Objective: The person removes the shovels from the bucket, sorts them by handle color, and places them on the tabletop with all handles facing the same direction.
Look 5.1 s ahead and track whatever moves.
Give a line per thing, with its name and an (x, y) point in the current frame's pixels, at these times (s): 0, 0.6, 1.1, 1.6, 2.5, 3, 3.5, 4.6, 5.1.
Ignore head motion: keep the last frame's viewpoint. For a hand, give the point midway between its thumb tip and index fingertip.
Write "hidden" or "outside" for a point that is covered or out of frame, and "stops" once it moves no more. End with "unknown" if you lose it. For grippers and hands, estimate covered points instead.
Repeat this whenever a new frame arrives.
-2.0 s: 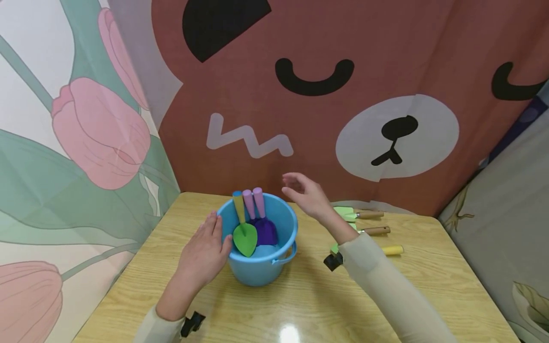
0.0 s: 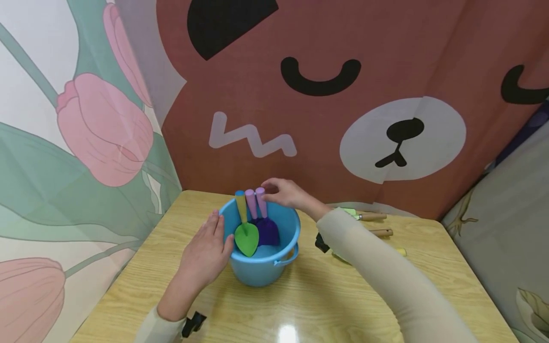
purple shovel with pink handle: (265, 218) (265, 219) (267, 218) (267, 219) (269, 212) (274, 201) (275, 198) (275, 197) (281, 197)
right hand: (264, 192) (261, 193) (263, 194) (263, 195) (268, 186) (275, 173) (277, 165) (292, 158) (306, 156)

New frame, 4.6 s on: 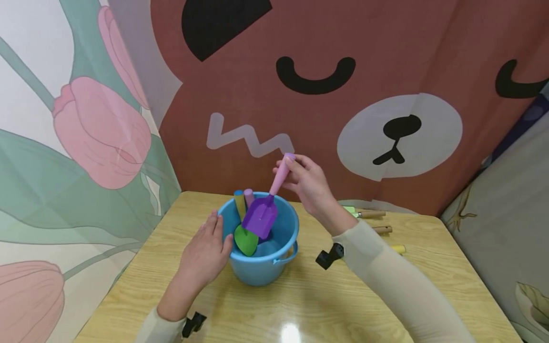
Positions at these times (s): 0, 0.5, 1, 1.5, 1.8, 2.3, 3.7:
purple shovel with pink handle: (271, 197) (278, 196) (288, 194) (301, 193) (313, 192) (336, 192) (377, 197)
right hand: (288, 157) (302, 155) (317, 153) (337, 155) (355, 157) (382, 161) (431, 172)

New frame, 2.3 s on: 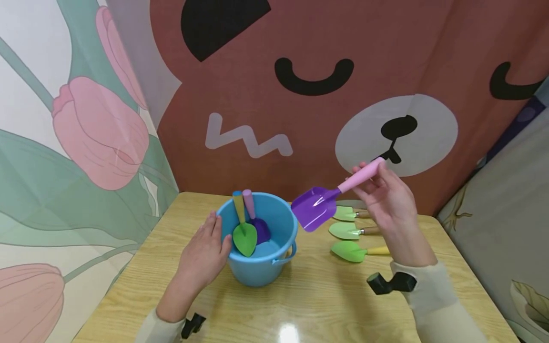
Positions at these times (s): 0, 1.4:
purple shovel with pink handle: (335, 192) (375, 197)
right hand: (380, 161) (428, 172)

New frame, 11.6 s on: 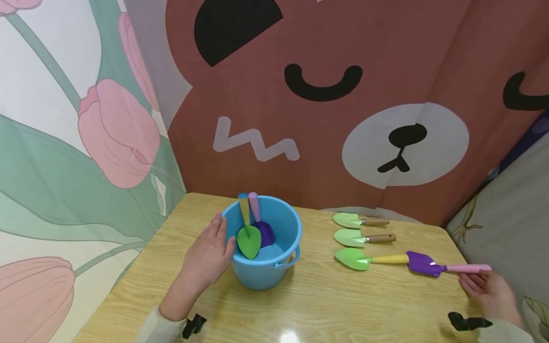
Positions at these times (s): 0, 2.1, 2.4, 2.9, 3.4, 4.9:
right hand: (486, 267) (472, 246) (466, 244) (452, 241) (439, 236) (397, 218)

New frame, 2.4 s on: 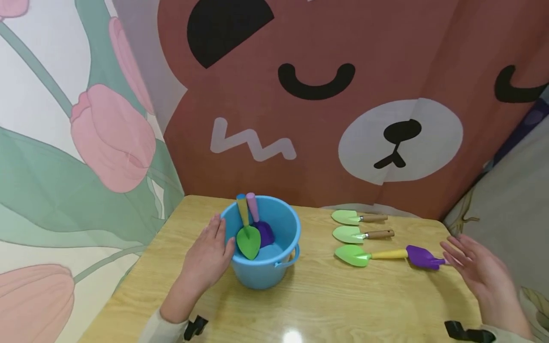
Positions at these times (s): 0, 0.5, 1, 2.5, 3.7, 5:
right hand: (463, 237) (449, 234) (436, 230) (394, 213) (366, 206) (342, 199)

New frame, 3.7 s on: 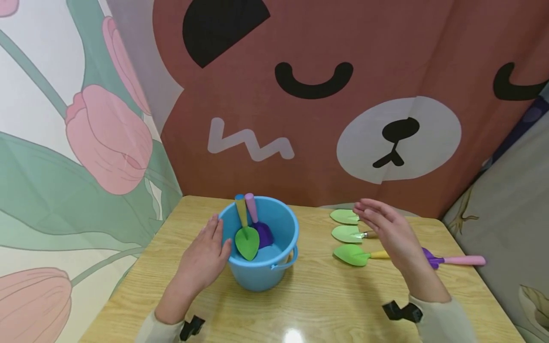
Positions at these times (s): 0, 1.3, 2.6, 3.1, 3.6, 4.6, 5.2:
right hand: (365, 205) (341, 198) (313, 190) (301, 188) (289, 188) (273, 188) (262, 189)

